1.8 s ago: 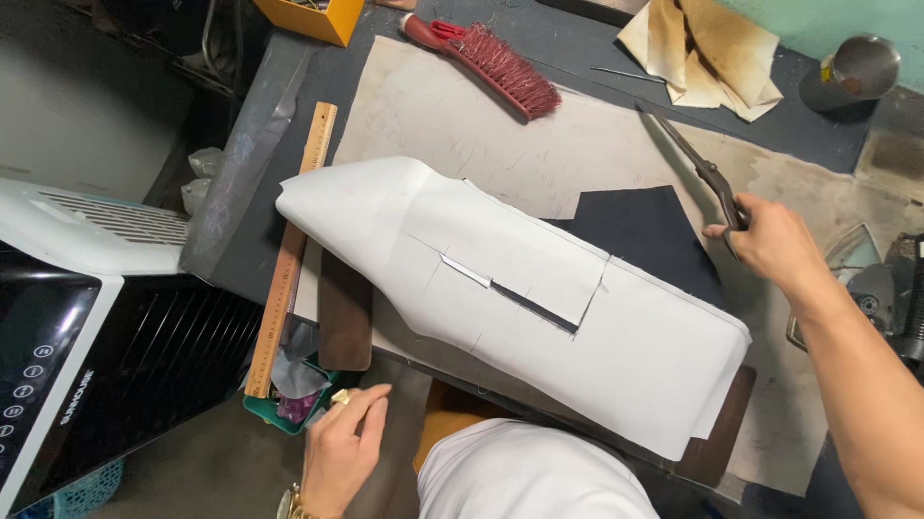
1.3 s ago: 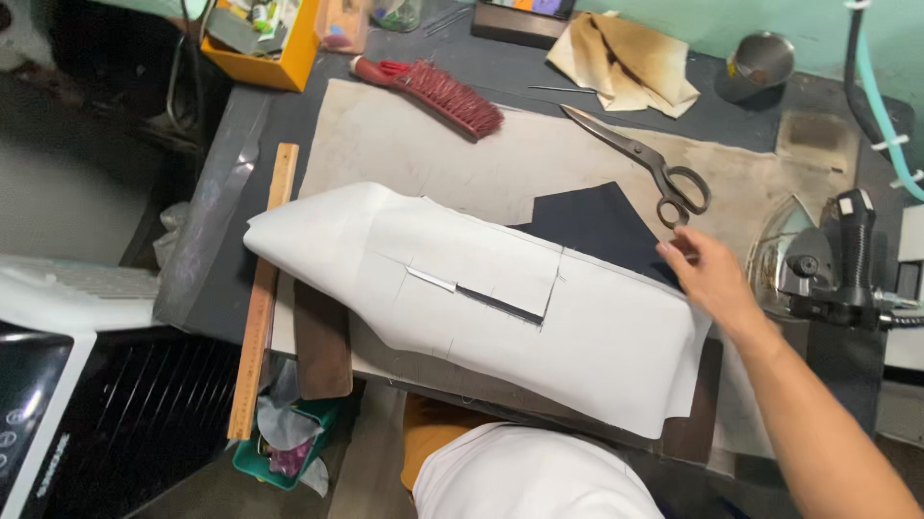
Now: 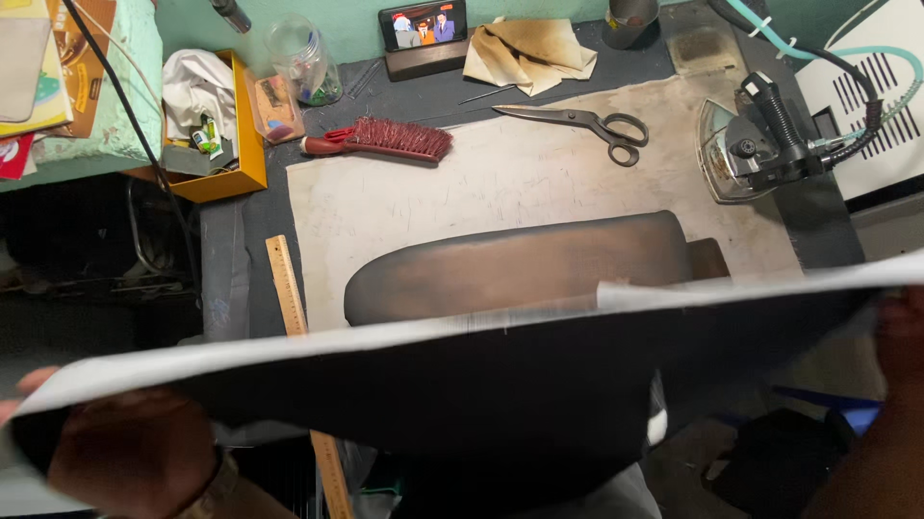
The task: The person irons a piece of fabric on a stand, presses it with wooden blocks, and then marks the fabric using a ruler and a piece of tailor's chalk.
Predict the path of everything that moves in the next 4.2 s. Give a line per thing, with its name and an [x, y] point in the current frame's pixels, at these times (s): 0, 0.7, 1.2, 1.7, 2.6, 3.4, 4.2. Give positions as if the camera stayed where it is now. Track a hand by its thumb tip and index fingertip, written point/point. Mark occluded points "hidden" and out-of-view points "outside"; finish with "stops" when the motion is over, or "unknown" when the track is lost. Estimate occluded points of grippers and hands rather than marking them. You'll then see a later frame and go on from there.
navy and white fabric piece: [484, 368] [528, 292] [558, 276] [498, 232] [498, 293] [504, 284] [507, 288]
left hand: [47, 421]/[81, 388] [284, 269]/[306, 260] [275, 224]/[285, 225] [86, 415]/[78, 408] [451, 330]/[416, 296] [617, 295]/[594, 253] [696, 286]/[696, 248]
right hand: [920, 275]/[911, 247] [734, 221]/[729, 233] [803, 175]/[782, 200] [821, 244]/[819, 244] [599, 332]/[607, 313] [747, 224]/[751, 208] [724, 229]/[717, 218]

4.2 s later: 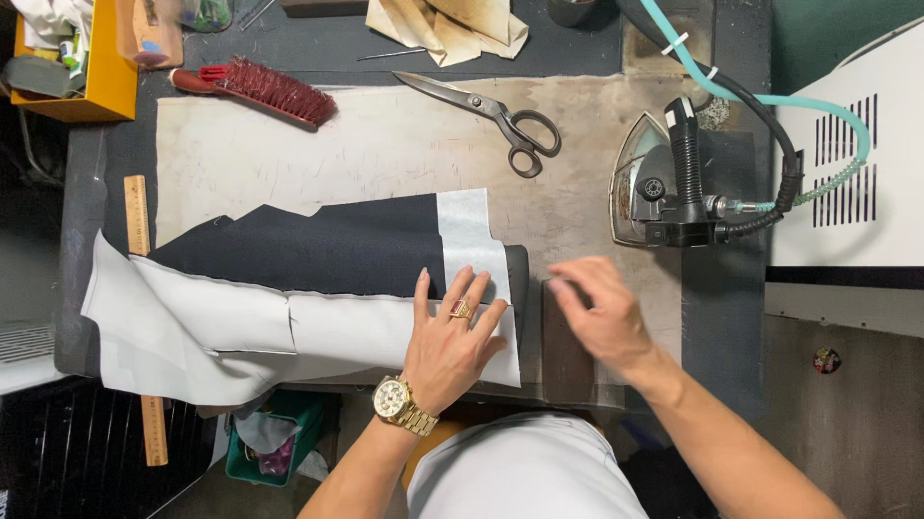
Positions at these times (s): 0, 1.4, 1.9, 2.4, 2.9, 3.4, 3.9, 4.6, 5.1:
steam iron with black handle: [667, 182] [667, 182] [667, 182] [667, 182] [667, 182] [661, 288] [596, 332] [577, 327] [548, 324]
left hand: [503, 340]/[505, 302] [505, 350]/[488, 305] [504, 350]/[488, 308] [507, 353]/[493, 308] [479, 336]/[497, 303] [501, 351]/[491, 310] [503, 353]/[494, 305] [494, 377]/[497, 267] [456, 353]/[448, 249]
right hand: [555, 284]/[550, 271] [501, 332]/[495, 270] [500, 331]/[493, 268] [497, 344]/[489, 261] [655, 213]/[672, 178] [661, 271]/[672, 261] [592, 357]/[606, 313] [558, 336]/[586, 324] [520, 340]/[565, 325]

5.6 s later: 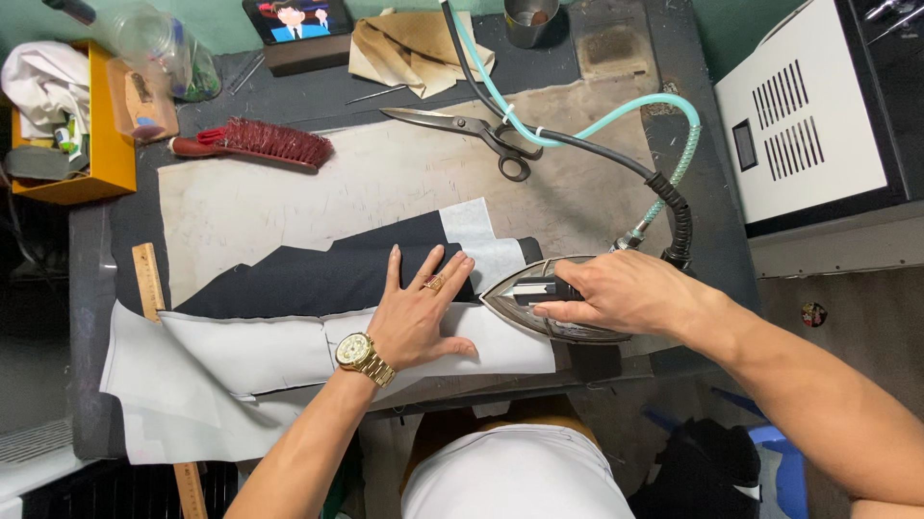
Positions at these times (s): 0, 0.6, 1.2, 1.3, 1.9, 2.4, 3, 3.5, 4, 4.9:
steam iron with black handle: [564, 298] [516, 306] [487, 314] [489, 312] [467, 312] [464, 315] [426, 318] [398, 317] [379, 324] [339, 330]
left hand: [480, 351]/[469, 261] [410, 340]/[396, 270] [417, 356]/[409, 276] [409, 347]/[396, 272] [381, 346]/[363, 272] [335, 344]/[310, 275] [290, 339]/[270, 287] [281, 346]/[262, 288] [256, 348]/[243, 292] [208, 322]/[212, 312]
right hand: [541, 310]/[581, 296] [490, 328]/[531, 305] [461, 330]/[485, 290] [462, 331]/[488, 291] [432, 330]/[465, 297] [445, 335]/[480, 303] [401, 342]/[439, 310] [374, 339]/[411, 309] [352, 345]/[391, 318] [302, 345]/[344, 321]

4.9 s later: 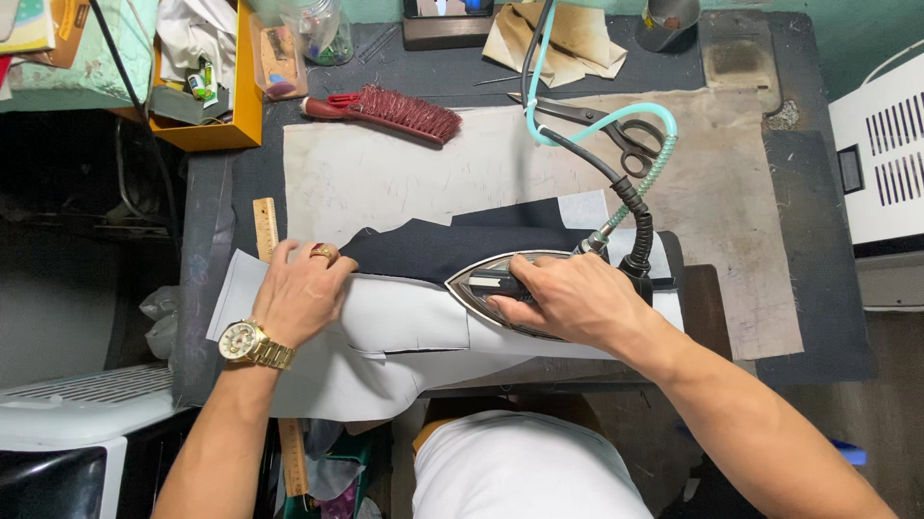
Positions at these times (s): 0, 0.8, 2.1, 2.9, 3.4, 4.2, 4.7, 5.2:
steam iron with black handle: [531, 291] [502, 291] [447, 290] [429, 286] [426, 289] [432, 292] [416, 283] [432, 277]
dark brown wooden block: hidden hidden hidden [374, 415] [357, 449] [397, 501] [265, 387] [282, 254]
left hand: [347, 277]/[350, 269] [314, 267]/[318, 262] [308, 273]/[322, 261] [361, 435]/[356, 421] [349, 471]/[330, 461] outside/[310, 479] [249, 446]/[308, 378] [319, 309]/[288, 219]
right hand: [496, 302]/[527, 285] [463, 298]/[497, 285] [393, 289]/[435, 282] [372, 288]/[421, 269] [362, 295]/[372, 247] [377, 505]/[402, 476] [383, 289]/[377, 261] [372, 284]/[417, 273]

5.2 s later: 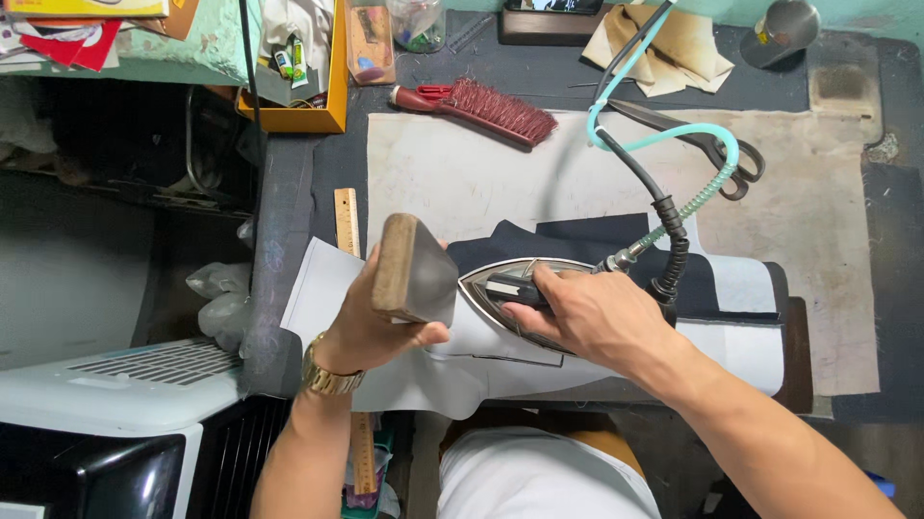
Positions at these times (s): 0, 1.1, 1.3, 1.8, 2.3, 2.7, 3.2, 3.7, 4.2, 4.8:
steam iron with black handle: [543, 300] [549, 303] [557, 304] [694, 326] [722, 331] [716, 329] [734, 332] [825, 334] [899, 272] [881, 236]
dark brown wooden block: [414, 271] [455, 279] [462, 279] [572, 310] [571, 318] [575, 317] [586, 320] [701, 328] [789, 332] [775, 331]
left hand: [450, 333]/[420, 233] [465, 333]/[450, 240] [471, 333]/[452, 237] [539, 344]/[559, 288] [536, 345]/[563, 300] [539, 346]/[567, 300] [553, 348]/[577, 305] [661, 355]/[694, 317] [740, 359]/[777, 323] [733, 366]/[767, 323]
right hand: [509, 311]/[549, 302] [517, 311]/[552, 299] [526, 315]/[562, 302] [692, 347]/[724, 326] [716, 355]/[747, 331] [708, 359]/[732, 330] [727, 360]/[755, 333] [838, 345]/[881, 328] [912, 232]/[918, 262] [876, 279]/[890, 246]

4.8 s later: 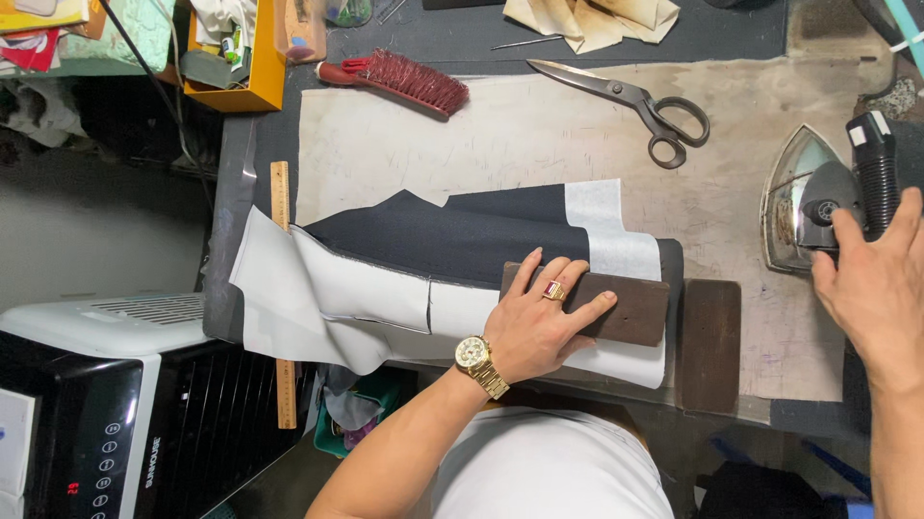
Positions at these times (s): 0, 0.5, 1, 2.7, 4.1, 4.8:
navy and white fabric piece: [433, 284] [443, 280] [525, 293] [457, 285] stops
steam iron with black handle: [834, 202] [832, 199] [832, 199] [752, 284] [399, 280] [354, 272]
dark brown wooden block: [585, 303] [368, 197] [335, 151] [313, 159] stops
left hand: [589, 341]/[610, 296] [392, 230]/[367, 185] [343, 175]/[339, 140] [323, 268]/[313, 224] [346, 291]/[347, 224] [331, 299]/[350, 221]
right hand: [817, 255]/[837, 214] [634, 361]/[648, 381] [782, 343]/[770, 361] [778, 248]/[790, 286] [371, 310]/[408, 295] [321, 302]/[363, 292]

